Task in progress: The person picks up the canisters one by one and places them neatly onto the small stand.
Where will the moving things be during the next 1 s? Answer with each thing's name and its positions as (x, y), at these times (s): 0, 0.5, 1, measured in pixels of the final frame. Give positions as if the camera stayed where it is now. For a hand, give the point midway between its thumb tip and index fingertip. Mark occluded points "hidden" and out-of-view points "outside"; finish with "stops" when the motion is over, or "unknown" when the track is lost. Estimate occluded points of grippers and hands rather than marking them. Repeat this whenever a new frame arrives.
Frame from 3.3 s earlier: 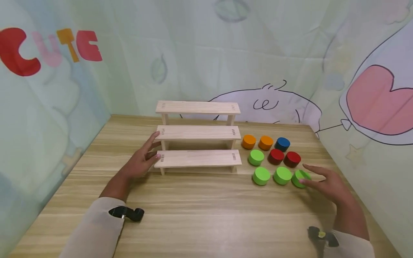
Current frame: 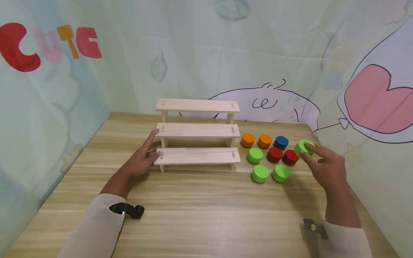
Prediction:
green round canister: (304, 148) (287, 130) (262, 113)
right hand: (293, 146) (276, 129) (252, 112)

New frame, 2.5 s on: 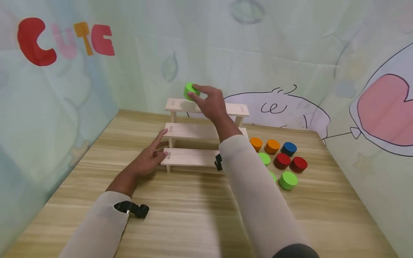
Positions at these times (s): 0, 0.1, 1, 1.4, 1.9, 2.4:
green round canister: (192, 92) (188, 93) (182, 98) stops
right hand: (183, 90) (179, 92) (173, 96) (171, 98) (172, 97) (181, 91)

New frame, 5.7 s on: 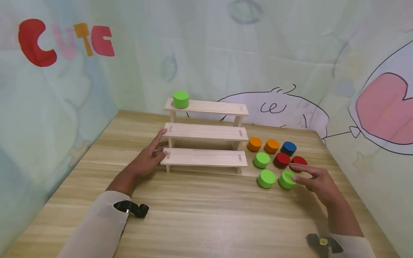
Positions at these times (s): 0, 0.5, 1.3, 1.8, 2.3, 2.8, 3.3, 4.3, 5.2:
green round canister: (288, 180) (288, 180) (288, 180) (290, 179) (295, 172) (299, 163) (307, 157) (298, 126) (271, 91)
right hand: (281, 170) (280, 176) (279, 180) (281, 177) (287, 170) (293, 164) (301, 160) (294, 128) (268, 91)

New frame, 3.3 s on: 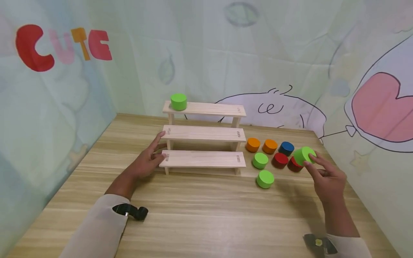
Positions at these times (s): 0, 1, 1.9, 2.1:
green round canister: (305, 156) (294, 126) (268, 92) (263, 84)
right hand: (299, 160) (291, 128) (265, 92) (259, 84)

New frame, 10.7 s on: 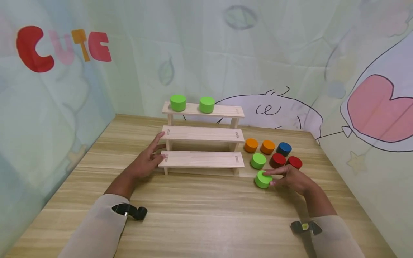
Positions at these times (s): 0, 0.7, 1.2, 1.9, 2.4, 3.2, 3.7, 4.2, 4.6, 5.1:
green round canister: (263, 179) (263, 178) (263, 177) (265, 166) (265, 154) (260, 135) (253, 123) (243, 109) (236, 105) (230, 106)
right hand: (258, 178) (257, 175) (257, 172) (260, 162) (261, 152) (256, 134) (248, 121) (238, 107) (230, 104) (225, 104)

